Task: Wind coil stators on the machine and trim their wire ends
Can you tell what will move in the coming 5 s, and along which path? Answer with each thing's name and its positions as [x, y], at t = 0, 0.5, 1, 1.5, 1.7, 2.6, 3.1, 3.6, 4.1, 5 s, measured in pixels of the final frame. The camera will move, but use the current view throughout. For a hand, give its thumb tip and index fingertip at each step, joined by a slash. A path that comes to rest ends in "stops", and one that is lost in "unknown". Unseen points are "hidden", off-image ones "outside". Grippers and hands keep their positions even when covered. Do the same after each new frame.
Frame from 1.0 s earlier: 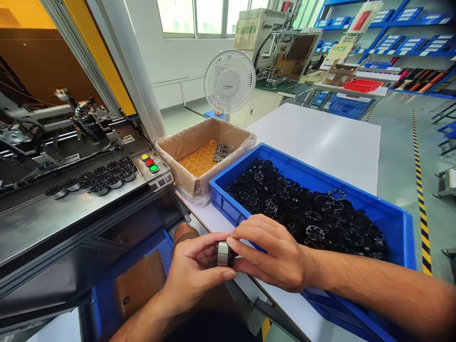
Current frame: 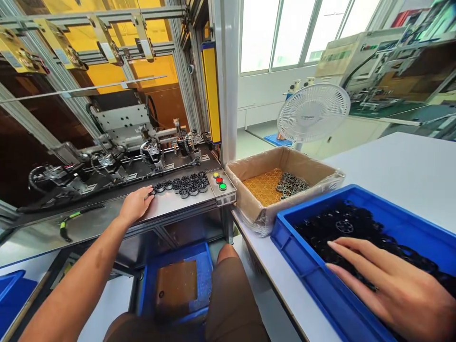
silver stator core: hidden hidden hidden [277, 187] [248, 232] [331, 318] [327, 311] [331, 312] [312, 297] [326, 310]
black plastic end cap: hidden hidden hidden hidden [340, 246] [314, 314] [309, 310] [307, 311] [300, 308] [288, 303]
left hand: [154, 197]/[155, 193] [256, 174]/[255, 167] [283, 195]/[282, 190] [279, 201]/[278, 186] [257, 252]/[255, 229] outside/[307, 290] outside/[309, 287] [310, 322]/[297, 279] [302, 309]/[298, 284] outside/[313, 292]
right hand: [343, 269]/[333, 248] [351, 282]/[332, 274] unknown

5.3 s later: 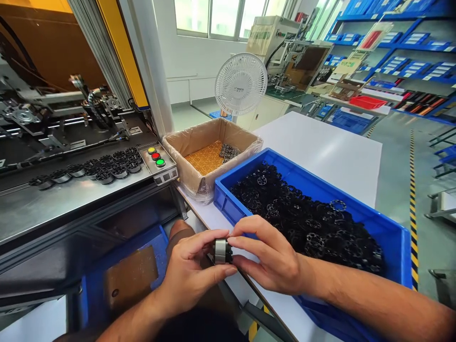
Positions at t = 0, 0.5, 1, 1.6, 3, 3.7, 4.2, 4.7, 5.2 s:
silver stator core: [220, 251] [220, 252] [219, 253] [222, 253] hidden [21, 189] stops
silver stator core: hidden hidden hidden hidden hidden [217, 153] [200, 239] [227, 251] [222, 249]
black plastic end cap: hidden hidden hidden hidden hidden hidden [238, 218] [235, 252] [231, 251]
left hand: [235, 272]/[229, 235] [236, 275]/[233, 236] [236, 277]/[233, 236] [239, 276]/[239, 238] unknown
right hand: [238, 257]/[230, 243] [237, 261]/[230, 245] [236, 264]/[231, 245] [237, 266]/[231, 246] [266, 220]/[257, 221] unknown

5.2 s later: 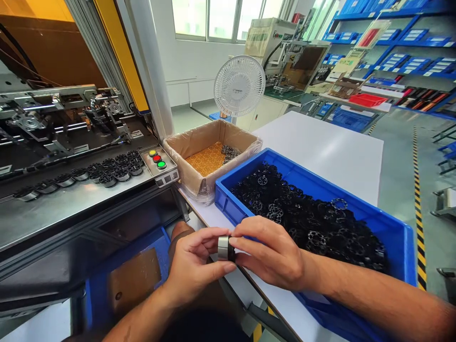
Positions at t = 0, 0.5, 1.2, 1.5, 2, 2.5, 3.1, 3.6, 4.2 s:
silver stator core: [223, 248] [223, 249] [231, 247] [237, 243] [226, 242] [216, 243] [226, 257] [218, 257] [220, 254]
black plastic end cap: [232, 250] [231, 252] [230, 253] [225, 250] [215, 245] [206, 241] [218, 253] [212, 255] hidden
left hand: [237, 269]/[229, 233] [236, 272]/[229, 235] [234, 266]/[227, 234] [232, 250]/[235, 232] [231, 252]/[231, 227] [222, 253]/[223, 225] [244, 285]/[236, 240] [237, 286]/[230, 239] [231, 268]/[235, 231]
right hand: [238, 257]/[232, 244] [238, 258]/[232, 243] [231, 266]/[232, 242] [238, 229]/[234, 207] [260, 192]/[260, 186] [260, 193]/[262, 191] [244, 252]/[235, 248] [243, 263]/[230, 254] [239, 266]/[229, 229]

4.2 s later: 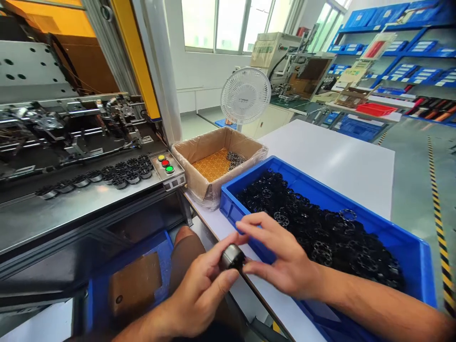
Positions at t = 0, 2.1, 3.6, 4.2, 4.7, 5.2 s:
silver stator core: [231, 257] [34, 197] stops
silver stator core: hidden [229, 155] [234, 257] [248, 249] [215, 252] [231, 244]
black plastic end cap: hidden hidden [239, 260] [233, 256] [228, 251] [222, 246]
left hand: [239, 274]/[243, 237] [231, 169]/[237, 156] [245, 285]/[239, 242] [236, 263]/[232, 237] [233, 257]/[231, 231] [234, 258]/[236, 230]

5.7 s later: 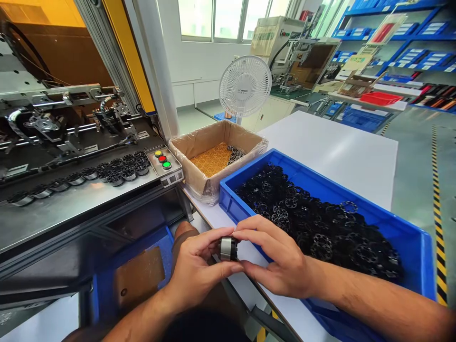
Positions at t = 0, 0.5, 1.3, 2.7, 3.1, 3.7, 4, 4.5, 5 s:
silver stator core: [226, 249] [225, 254] [88, 193] hidden [91, 180] stops
silver stator core: hidden hidden hidden hidden [236, 151] [226, 263] [224, 264] [224, 263] [226, 259]
left hand: [242, 270]/[234, 231] [244, 283]/[237, 240] [95, 196]/[95, 189] [242, 146]/[240, 143] [237, 161]/[242, 148] [240, 298]/[234, 246] [239, 294]/[232, 247] [238, 289]/[233, 245] [238, 287]/[233, 244]
right hand: [243, 258]/[235, 239] [246, 266]/[231, 258] [243, 240]/[236, 220] unknown

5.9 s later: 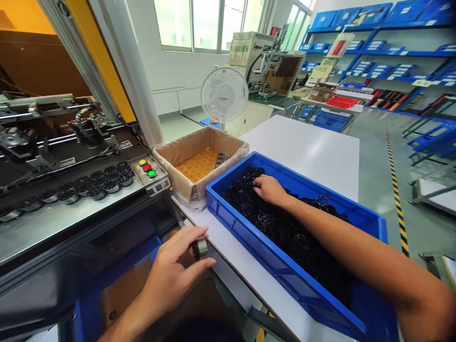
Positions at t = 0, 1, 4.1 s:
silver stator core: [202, 248] [208, 260] [44, 185]
black plastic end cap: [195, 250] [204, 260] hidden
left hand: [212, 260]/[211, 234] [225, 282]/[219, 243] [202, 167]/[203, 158]
right hand: [251, 186]/[252, 186] [228, 268]/[219, 249] [262, 211]/[257, 216]

